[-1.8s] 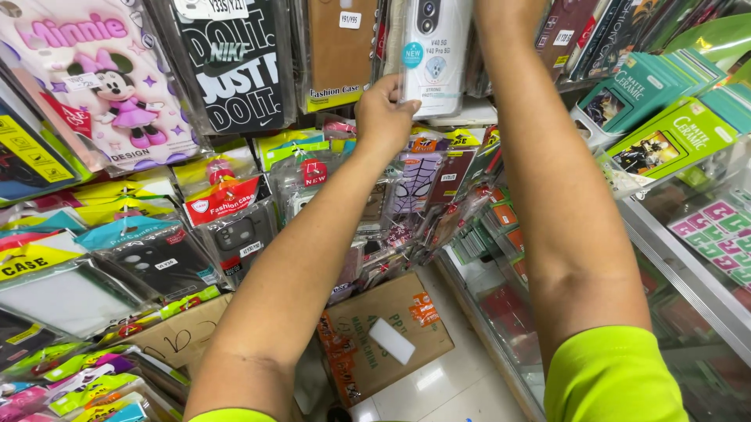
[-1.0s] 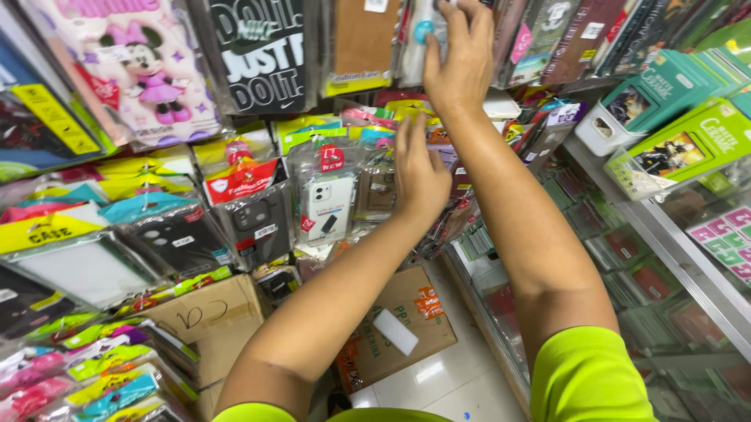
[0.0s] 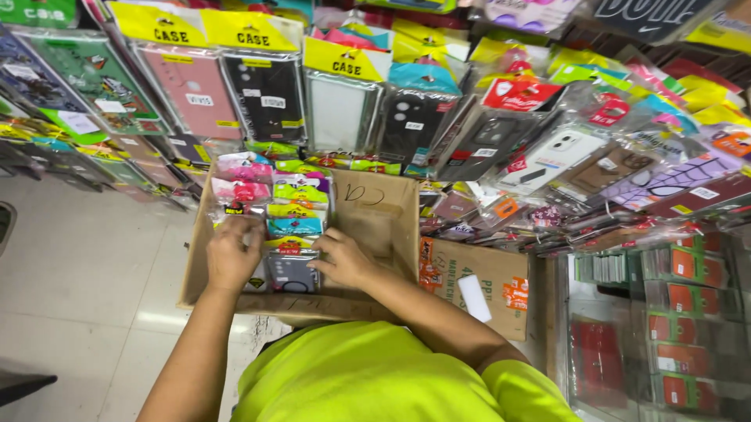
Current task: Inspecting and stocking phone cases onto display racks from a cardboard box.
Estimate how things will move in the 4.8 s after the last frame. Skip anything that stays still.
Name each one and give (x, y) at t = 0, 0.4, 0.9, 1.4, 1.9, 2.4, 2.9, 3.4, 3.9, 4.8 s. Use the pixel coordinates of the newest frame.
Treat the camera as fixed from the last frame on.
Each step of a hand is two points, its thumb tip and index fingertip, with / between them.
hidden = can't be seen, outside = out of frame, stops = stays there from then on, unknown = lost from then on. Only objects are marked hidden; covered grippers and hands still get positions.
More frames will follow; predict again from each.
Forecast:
gray phone case with black ring: (293, 273) (300, 271) (314, 272) (343, 235) (328, 210) (303, 196) (312, 199) (328, 222) (325, 223) (367, 252)
clear plastic sleeve with red NEW tag: (293, 268) (300, 266) (316, 267) (343, 226) (327, 196) (299, 185) (305, 187) (319, 215) (317, 213) (313, 191)
white foam insert: hidden hidden hidden hidden (330, 214) (307, 202) (315, 204) (333, 225) (328, 225) (368, 252)
left hand: (258, 228)/(256, 224) (283, 251)/(278, 233) (305, 250)/(299, 226) (354, 256)/(343, 188) (305, 227)/(358, 179) (286, 207)/(330, 161) (296, 190)/(332, 164) (306, 195)/(340, 199) (297, 187)/(335, 190) (300, 182)/(302, 170)
right hand: (312, 263)/(317, 249) (323, 264)/(330, 252) (338, 265)/(345, 255) (372, 225)/(374, 213) (360, 255)/(368, 246) (363, 273)/(359, 270) (353, 260)/(352, 248) (367, 264)/(370, 260) (360, 272)/(365, 263) (394, 303)/(401, 303)

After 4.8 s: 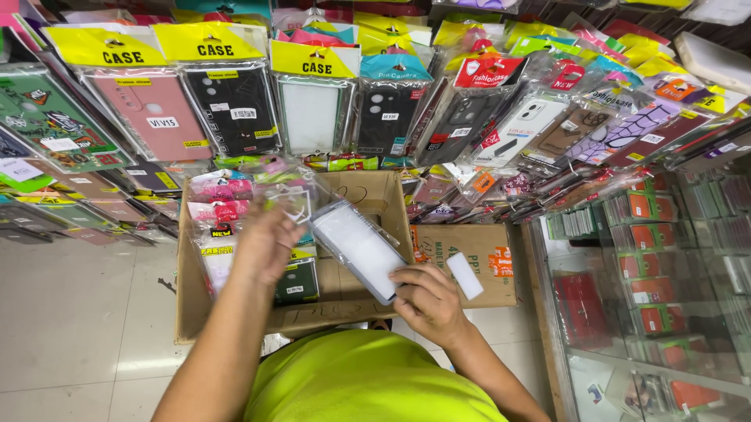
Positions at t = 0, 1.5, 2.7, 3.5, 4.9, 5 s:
gray phone case with black ring: (361, 251) (375, 210) (365, 221) (407, 218) (363, 233) (353, 233)
clear plastic sleeve with red NEW tag: (293, 202) (360, 227) (356, 230) (344, 223) (356, 190) (353, 183)
white foam insert: (361, 251) (380, 210) (387, 206) hidden (364, 233) (355, 233)
left hand: (277, 195)/(276, 183) (368, 247)/(369, 232) (366, 244)/(364, 233) (348, 237)/(339, 218) (355, 244)/(350, 222) (332, 239)/(334, 222)
right hand: (396, 296)/(402, 294) (368, 262)/(391, 229) (404, 239)/(409, 214) (417, 240)/(416, 219) (404, 260)/(389, 240) (378, 273)/(380, 242)

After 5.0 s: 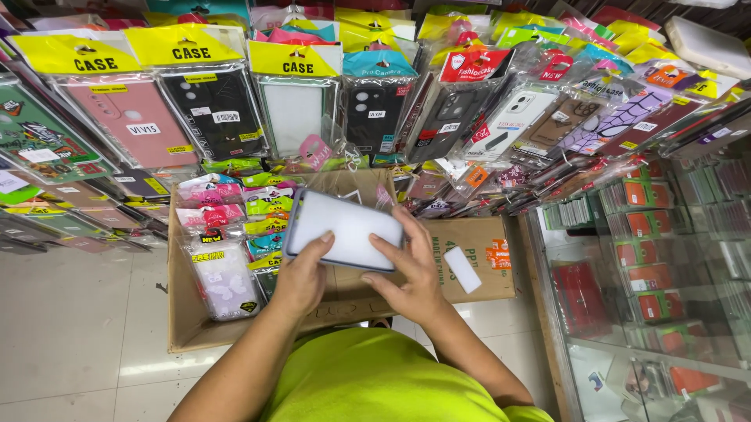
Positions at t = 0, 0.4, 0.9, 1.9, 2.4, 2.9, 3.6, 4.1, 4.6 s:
gray phone case with black ring: (344, 232) (354, 239) (401, 214) (444, 203) (395, 236) (397, 231) (393, 228) (398, 220) (379, 214)
clear plastic sleeve with red NEW tag: (343, 182) (337, 167) (281, 133) (303, 106) (290, 100) (249, 113) (296, 95) (295, 97) (276, 107)
white foam insert: (346, 232) (354, 239) (402, 216) (444, 203) (397, 236) (397, 231) (393, 228) (398, 220) (379, 214)
left hand: (323, 239)/(325, 222) (306, 240)/(322, 207) (298, 204)/(283, 169) (336, 220)/(330, 181) (329, 210)/(330, 192) (317, 206)/(317, 197) (334, 218)/(334, 207) (330, 219)/(327, 183) (343, 225)/(324, 183)
right hand: (370, 271)/(371, 240) (395, 255)/(395, 234) (436, 233)/(434, 218) (471, 231)/(476, 222) (432, 249)/(437, 241) (432, 245)/(438, 238) (427, 245)/(434, 238) (430, 242)/(437, 238) (410, 244)/(416, 236)

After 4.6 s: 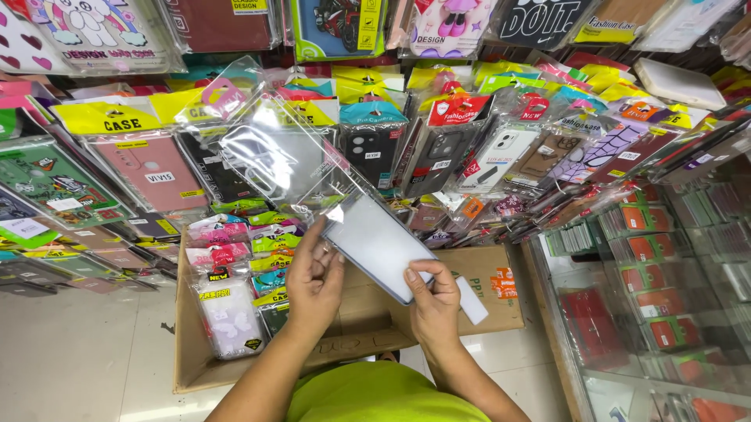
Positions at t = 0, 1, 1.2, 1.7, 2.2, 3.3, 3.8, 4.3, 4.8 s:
gray phone case with black ring: (378, 246) (377, 243) (377, 249) (372, 214) (362, 212) (356, 221) (428, 223) (394, 245) (428, 239)
clear plastic sleeve with red NEW tag: (279, 152) (353, 202) (356, 208) (369, 206) (359, 206) (355, 211) (438, 217) (397, 234) (432, 229)
white foam insert: (378, 246) (378, 249) (379, 253) (373, 217) (361, 213) (356, 222) hidden hidden hidden
left hand: (343, 258)/(325, 219) (365, 290)/(361, 226) (364, 295)/(359, 226) (371, 306)/(396, 254) (366, 329)/(385, 263) (355, 275)/(312, 228) (392, 297)/(387, 260) (367, 292)/(370, 277) (400, 279)/(405, 262)
right hand: (409, 274)/(414, 266) (407, 297)/(429, 234) (406, 319)/(420, 243) (400, 278)/(420, 256) (410, 273)/(411, 264) (384, 267)/(402, 270) (401, 272)/(407, 273) (398, 279)/(392, 259) (437, 262)/(438, 226)

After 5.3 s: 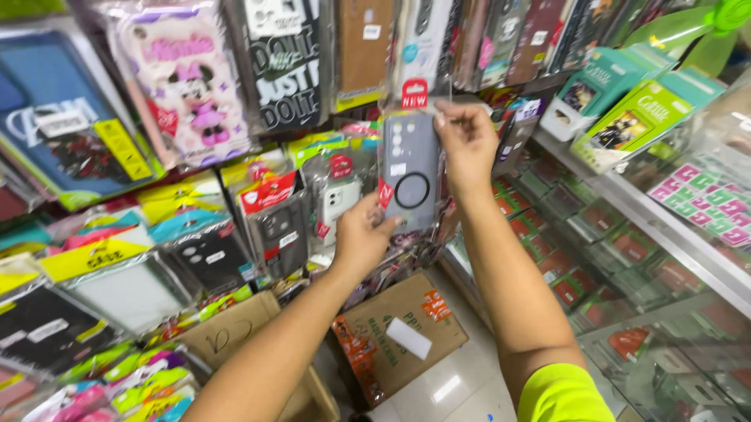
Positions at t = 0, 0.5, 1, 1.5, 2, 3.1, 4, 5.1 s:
gray phone case with black ring: (412, 171) (461, 40) (431, 35) (417, 19) (410, 35) hidden hidden hidden
clear plastic sleeve with red NEW tag: (412, 159) (462, 25) (433, 21) (419, 7) (411, 29) hidden hidden hidden
dark green phone case: outside outside outside outside outside outside (137, 415) (157, 409)
clear bag with yellow CASE header: outside outside outside outside outside outside (107, 412) (125, 413)
left hand: (401, 222)/(395, 201) (445, 97)/(434, 73) (416, 89)/(406, 72) (402, 99)/(383, 67) (295, 288)/(298, 270) outside (172, 399)/(197, 365) (146, 421)/(157, 389)
right hand: (440, 121)/(452, 110) outside (450, 1)/outside (415, 76)/(419, 46) (363, 186)/(365, 184) outside outside/(193, 420) (250, 396)/(248, 393)

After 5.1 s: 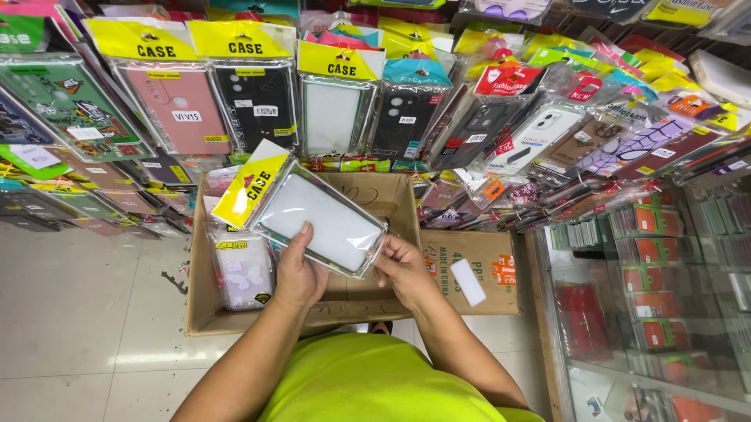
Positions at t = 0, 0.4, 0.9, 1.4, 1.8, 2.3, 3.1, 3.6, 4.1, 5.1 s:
dark green phone case: (323, 223) (334, 235) (357, 248) (377, 220) (346, 216) (374, 225) (361, 231) (358, 232) (369, 236) (380, 243)
clear bag with yellow CASE header: (303, 211) (301, 212) (295, 202) (316, 197) (324, 203) (350, 219) (344, 223) (344, 223) (354, 227) (365, 227)
white foam insert: (323, 223) (333, 236) (356, 249) (376, 222) (345, 218) (375, 226) (394, 230) (439, 226) (393, 226) (377, 243)
left hand: (305, 225)/(314, 206) (239, 202)/(265, 181) (260, 202)/(287, 182) (294, 207)/(312, 189) (336, 222)/(332, 203) (360, 243)/(354, 247) (350, 233)/(346, 240) (331, 228)/(331, 226) (355, 236)/(351, 232) (356, 245)/(314, 202)
right hand: (372, 255)/(370, 252) (378, 262)/(375, 256) (404, 263)/(403, 264) (425, 249)/(416, 239) (378, 250)/(391, 233) (359, 265)/(390, 228) (413, 243)/(413, 236) (462, 227)/(452, 219) (404, 247)/(417, 240) (378, 259)/(403, 224)

